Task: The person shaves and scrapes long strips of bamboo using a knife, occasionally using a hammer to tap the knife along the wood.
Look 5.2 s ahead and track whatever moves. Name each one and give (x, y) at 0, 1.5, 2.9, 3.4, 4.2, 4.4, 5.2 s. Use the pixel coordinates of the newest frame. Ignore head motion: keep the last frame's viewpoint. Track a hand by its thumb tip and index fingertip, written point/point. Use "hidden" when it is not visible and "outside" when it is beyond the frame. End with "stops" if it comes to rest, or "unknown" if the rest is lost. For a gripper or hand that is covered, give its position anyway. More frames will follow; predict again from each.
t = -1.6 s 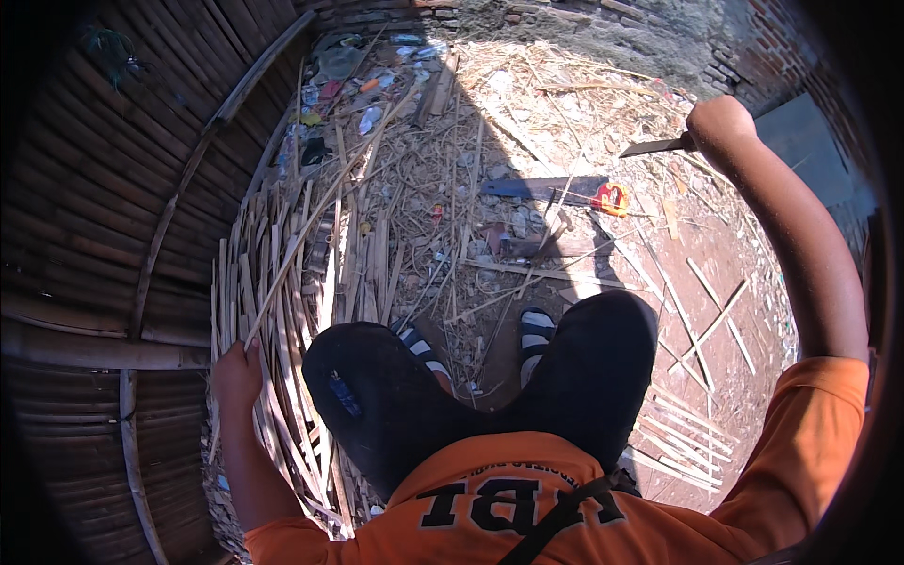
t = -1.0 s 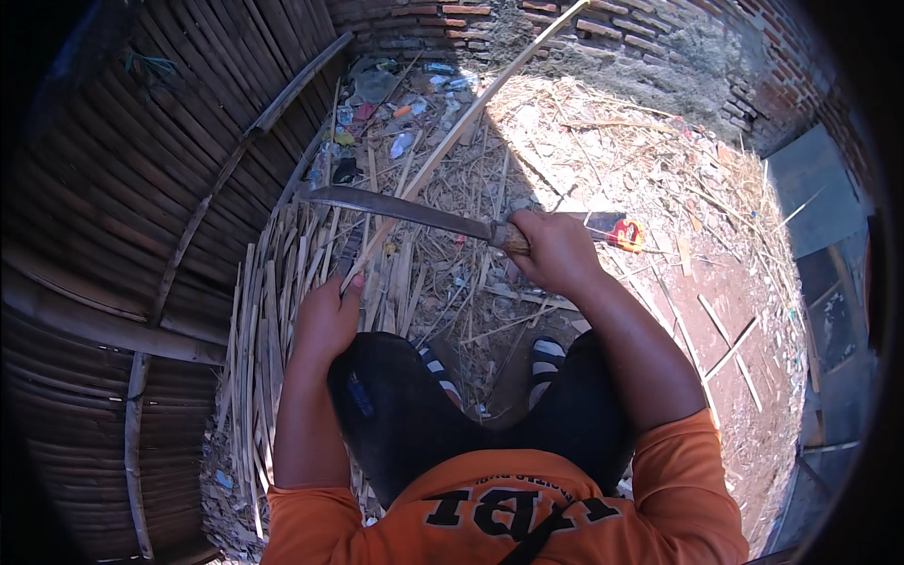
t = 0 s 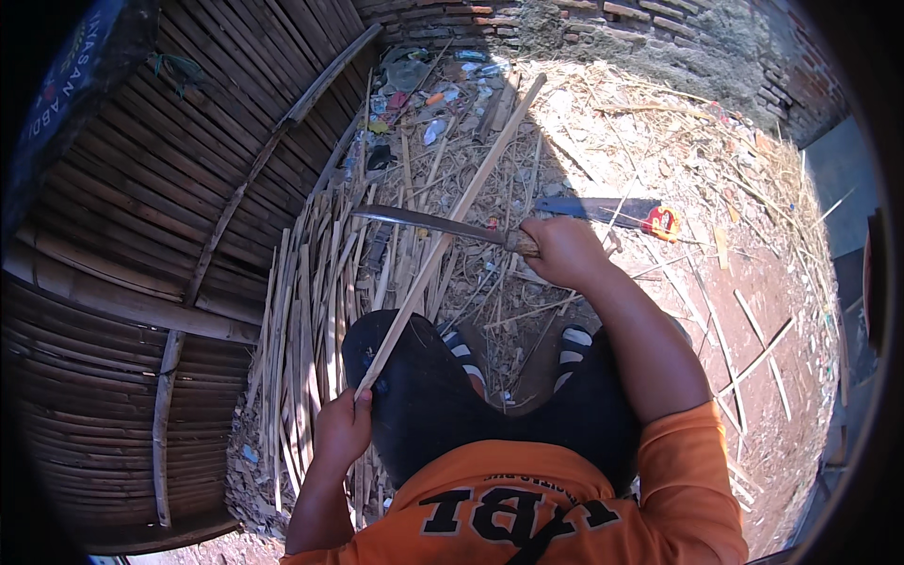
machete with wooden handle: (452, 227) (499, 163) (441, 242) (441, 242) (520, 156) (461, 230) (457, 192)
long bamboo strip: (455, 222) (446, 244) (448, 246) (459, 255) (460, 240) (458, 251) (421, 267)
left hand: (367, 389)/(361, 402) (363, 403)/(356, 414) (369, 408)/(360, 423) (367, 410)/(367, 421) (342, 417)/(340, 429) (337, 424)/(331, 440) (316, 448)/(317, 460)
right hand: (532, 250)/(533, 235) (547, 224)/(547, 212) (519, 270)/(519, 259) (517, 272)/(518, 255) (581, 221)/(591, 207) (553, 256)/(559, 240) (526, 242)/(532, 228)

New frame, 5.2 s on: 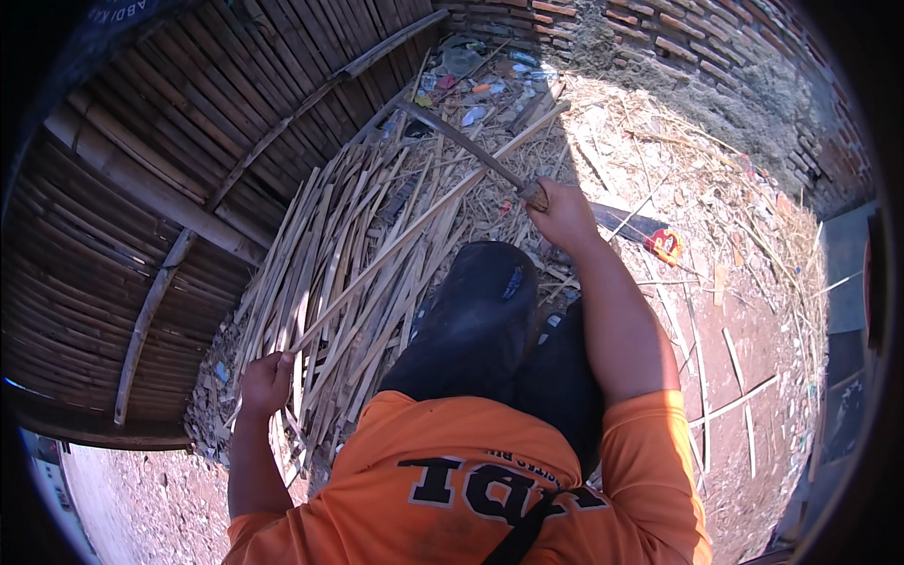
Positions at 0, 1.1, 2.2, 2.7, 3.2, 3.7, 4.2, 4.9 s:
machete with wooden handle: (477, 153) (465, 138) (431, 192) (450, 132) (467, 124) (465, 140) (451, 167) (425, 209)
long bamboo strip: (431, 215) (454, 154) (463, 189) (435, 196) (448, 184) (460, 186) (468, 177) (459, 163)
left hand: (289, 354)/(285, 371) (309, 261)/(295, 286) (328, 347)/(331, 365) (315, 352)/(319, 379) (320, 336)/(318, 359) (324, 335)/(317, 355) (331, 330)/(327, 349) (342, 307)/(337, 324)
right hand: (527, 208)/(535, 198) (524, 182)/(530, 175) (516, 217)/(522, 200) (505, 180)/(510, 169) (525, 176)/(532, 166) (529, 187)/(539, 174) (528, 198)/(533, 184) (505, 213)/(508, 199)

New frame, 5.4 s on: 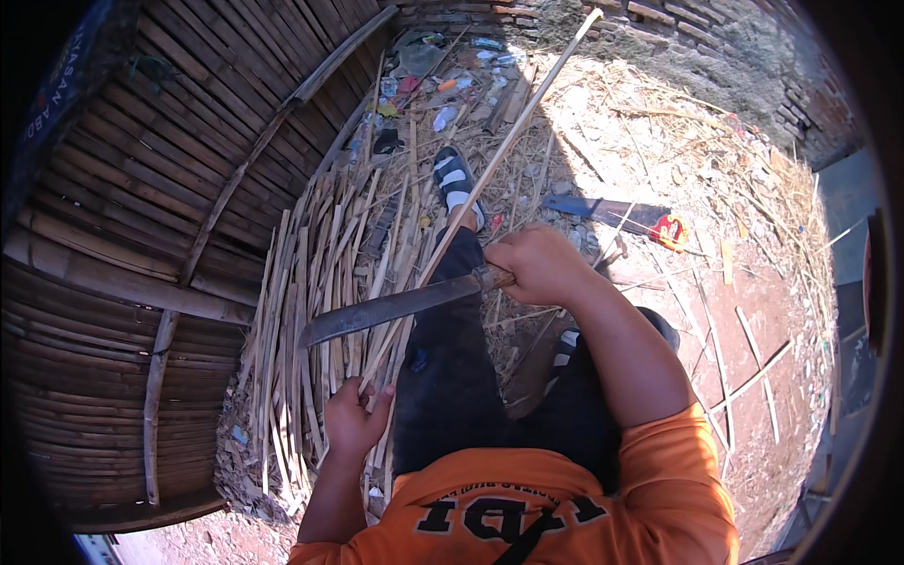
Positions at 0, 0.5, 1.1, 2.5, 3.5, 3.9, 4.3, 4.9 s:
machete with wooden handle: (410, 302) (409, 285) (438, 227) (423, 264) (396, 335) (409, 264) (453, 174) (402, 296)
right hand: (502, 276)/(504, 262) (501, 275)/(502, 256) (531, 246)/(536, 231) (514, 262)/(520, 246) (482, 304)/(481, 287) (502, 274)/(507, 258) (533, 226)/(543, 214) (498, 283)/(499, 266)

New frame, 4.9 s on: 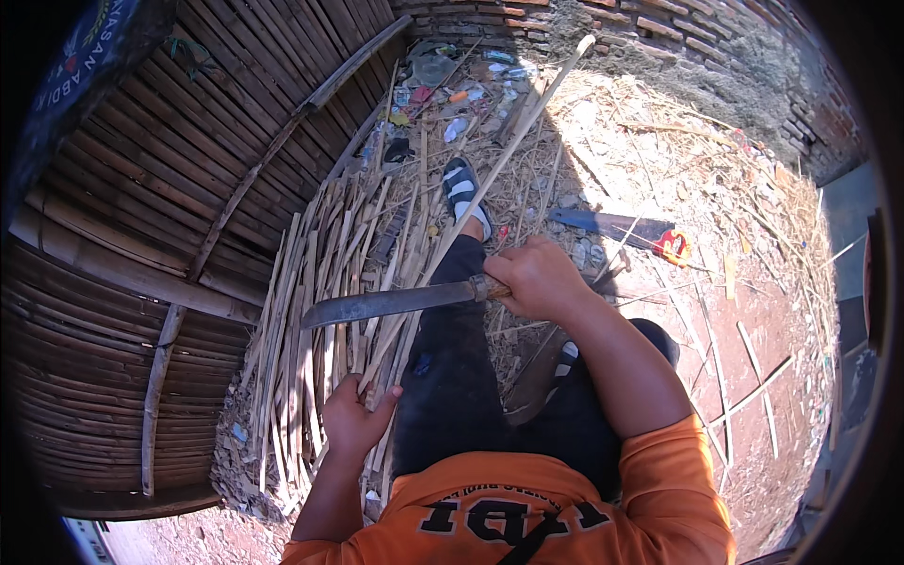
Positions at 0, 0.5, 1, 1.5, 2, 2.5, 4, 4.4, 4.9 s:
machete with wooden handle: (410, 299) (401, 299) (403, 283) (420, 250) (423, 243) (399, 292) (446, 198) (427, 313) (412, 341)
long bamboo strip: (472, 206) (467, 201) (477, 202) (469, 199) (469, 195) (428, 176) (481, 202) (490, 229) (477, 210)
left hand: (395, 391)/(363, 385) (397, 389)/(366, 382) (402, 396)/(377, 395) (403, 396)/(382, 399) (399, 403)/(378, 407) (408, 370)/(385, 366) (411, 384)/(382, 380) (403, 418)/(383, 416) (389, 414)/(376, 423)
right hand: (502, 290)/(504, 274) (488, 296)/(491, 281) (492, 294)/(498, 277) (508, 274)/(514, 256) (518, 264)/(523, 249) (497, 292)/(494, 276) (522, 244)/(532, 233) (522, 296)/(529, 274) (514, 309)/(515, 291)

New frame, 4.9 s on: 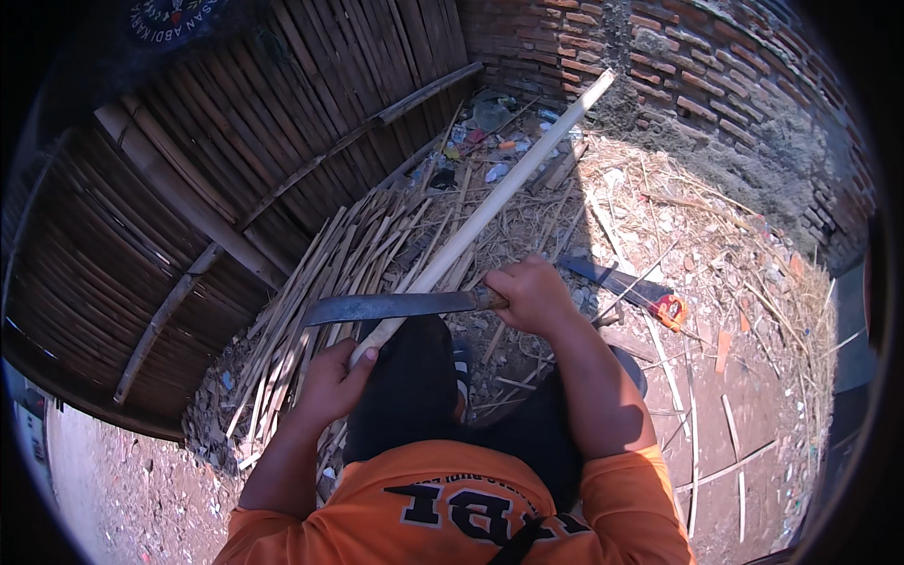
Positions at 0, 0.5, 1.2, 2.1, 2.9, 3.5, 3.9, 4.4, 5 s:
machete with wooden handle: (410, 304) (417, 295) (442, 240) (469, 216) (414, 278) (478, 213) (421, 282) (421, 292) (484, 202)
long bamboo strip: (483, 215) (472, 263) (454, 262) (460, 255) (460, 258) (455, 258) (464, 259) (468, 261) (451, 261)
left hand: (373, 352)/(359, 364) (372, 367)/(359, 372) (364, 376)/(356, 388) (371, 367)/(361, 379) (368, 372)/(356, 384) (369, 369)/(359, 384) (370, 372)/(360, 385) (369, 375)/(358, 386) (358, 387)/(351, 394)
right hand: (496, 301)/(500, 285) (485, 301)/(490, 287) (498, 277)/(502, 263) (512, 266)/(519, 256) (481, 297)/(482, 287) (510, 269)/(517, 257) (490, 301)/(490, 286) (488, 302)/(490, 289) (512, 260)/(522, 252)

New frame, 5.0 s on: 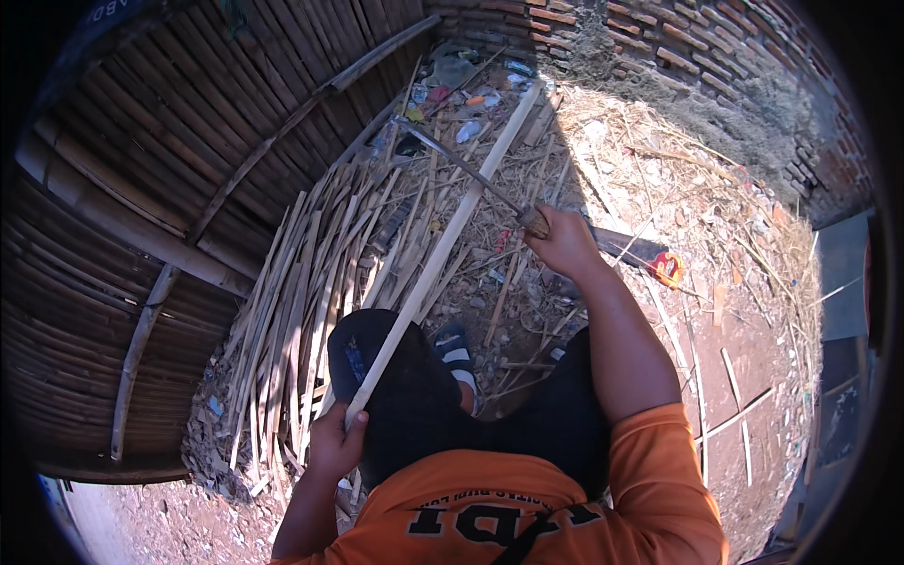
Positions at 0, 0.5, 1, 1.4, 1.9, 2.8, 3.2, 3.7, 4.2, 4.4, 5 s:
machete with wooden handle: (477, 177) (453, 231) (430, 246) (461, 208) (420, 239) (428, 233) (485, 179) (422, 241) (406, 286) (505, 172) (612, 151)
long bamboo strip: (444, 249) (434, 276) (452, 270) (448, 277) (436, 275) (437, 279) (441, 272) (434, 266) (442, 265) (456, 278) (511, 251)
left hand: (366, 414)/(357, 420) (363, 449)/(352, 458) (355, 443)/(346, 453) (359, 441)/(349, 447) (358, 440)/(346, 448) (354, 437)/(341, 444) (352, 432)/(340, 437) (355, 432)/(341, 435) (358, 439)/(343, 440) (360, 435)/(343, 435) (362, 393)/(350, 395)
right hand: (519, 242)/(528, 232) (511, 269)/(518, 255) (491, 284)/(495, 265) (501, 265)/(505, 254) (484, 282)/(487, 266) (485, 276)/(490, 260) (510, 254)/(515, 244) (492, 285)/(496, 267) (491, 286)/(493, 267) (521, 246)/(530, 239) (553, 202)/(559, 205)

